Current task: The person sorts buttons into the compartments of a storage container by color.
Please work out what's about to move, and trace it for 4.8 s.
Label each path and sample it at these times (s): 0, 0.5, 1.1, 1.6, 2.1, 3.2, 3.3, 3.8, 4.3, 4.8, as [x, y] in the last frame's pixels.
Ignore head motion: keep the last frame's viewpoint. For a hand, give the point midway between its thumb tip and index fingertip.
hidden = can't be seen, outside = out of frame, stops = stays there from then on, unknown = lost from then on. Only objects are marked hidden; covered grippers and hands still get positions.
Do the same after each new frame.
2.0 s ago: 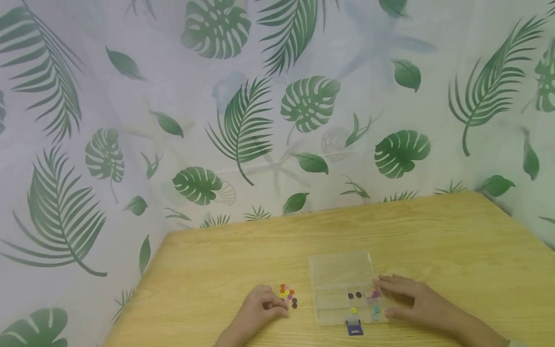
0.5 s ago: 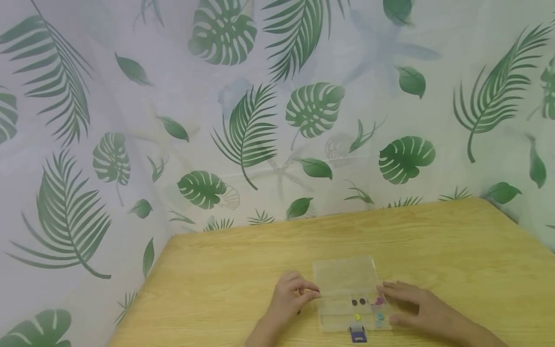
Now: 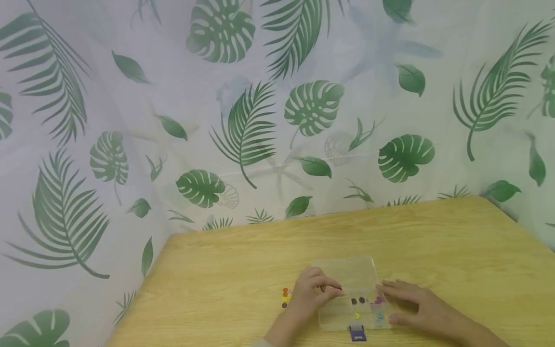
dark button: [341, 289] [356, 291] hidden hidden hidden hidden hidden hidden hidden hidden
left hand: [345, 282] [359, 285] [356, 283] [337, 282] [311, 281] [291, 293] stops

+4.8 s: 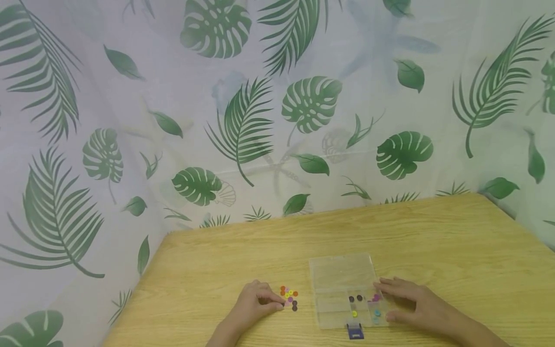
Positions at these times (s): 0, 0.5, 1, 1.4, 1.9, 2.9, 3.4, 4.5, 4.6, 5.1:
dark purple button: [284, 305] [280, 299] [286, 296] [296, 296] [316, 294] [353, 289] hidden hidden hidden hidden
left hand: [292, 294] [290, 290] [295, 289] [304, 287] [322, 286] [354, 282] [355, 282] [316, 291] [312, 290] [300, 293]

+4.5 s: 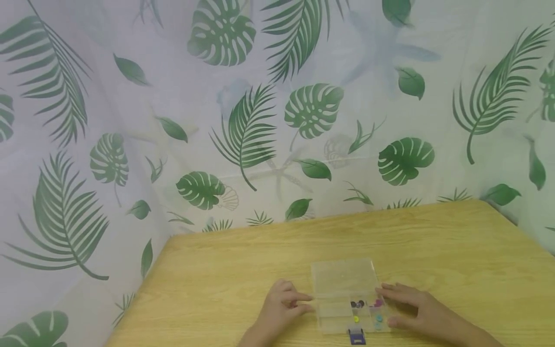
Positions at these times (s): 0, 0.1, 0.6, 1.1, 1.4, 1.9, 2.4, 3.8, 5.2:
dark button: [296, 312] [296, 312] [296, 312] [296, 312] [297, 312] [298, 314] [297, 314] [344, 290] hidden
left hand: [318, 294] [313, 294] [301, 296] [303, 303] [305, 301] [305, 303] [305, 302] [347, 283] [343, 283]

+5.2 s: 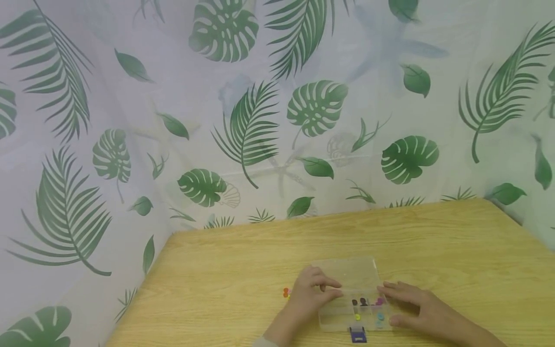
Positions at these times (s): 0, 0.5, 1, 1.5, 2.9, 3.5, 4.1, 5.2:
dark brown button: [299, 302] [299, 302] [299, 302] [299, 302] [302, 306] [304, 308] [305, 293] [353, 291]
left hand: [345, 282] [325, 282] [308, 282] [306, 292] [310, 299] [311, 300] [313, 287] [355, 284]

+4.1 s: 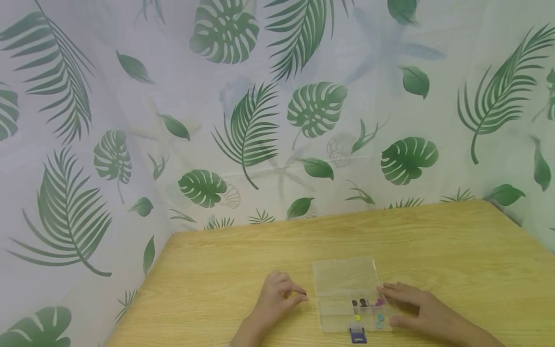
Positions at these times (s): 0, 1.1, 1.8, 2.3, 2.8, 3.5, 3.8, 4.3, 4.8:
dark brown button: [305, 294] [353, 291] hidden hidden hidden hidden hidden hidden hidden
left hand: [313, 288] [355, 285] [351, 285] [327, 283] [302, 282] [298, 296] [300, 298] stops

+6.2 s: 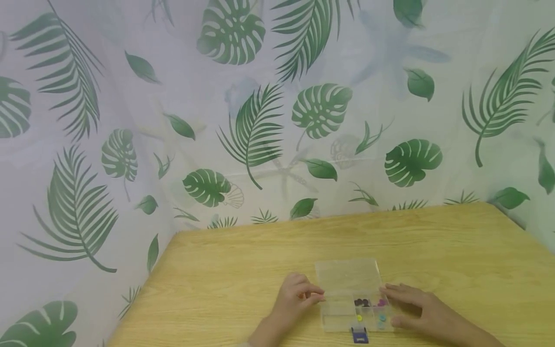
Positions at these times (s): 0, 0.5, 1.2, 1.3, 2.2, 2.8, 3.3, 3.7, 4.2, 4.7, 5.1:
pink button: [323, 295] [336, 297] [336, 307] stops
left hand: [329, 287] [341, 289] [334, 288] [330, 287] [296, 286] [297, 289] [298, 288] [298, 289] [298, 289] [295, 285] [301, 288]

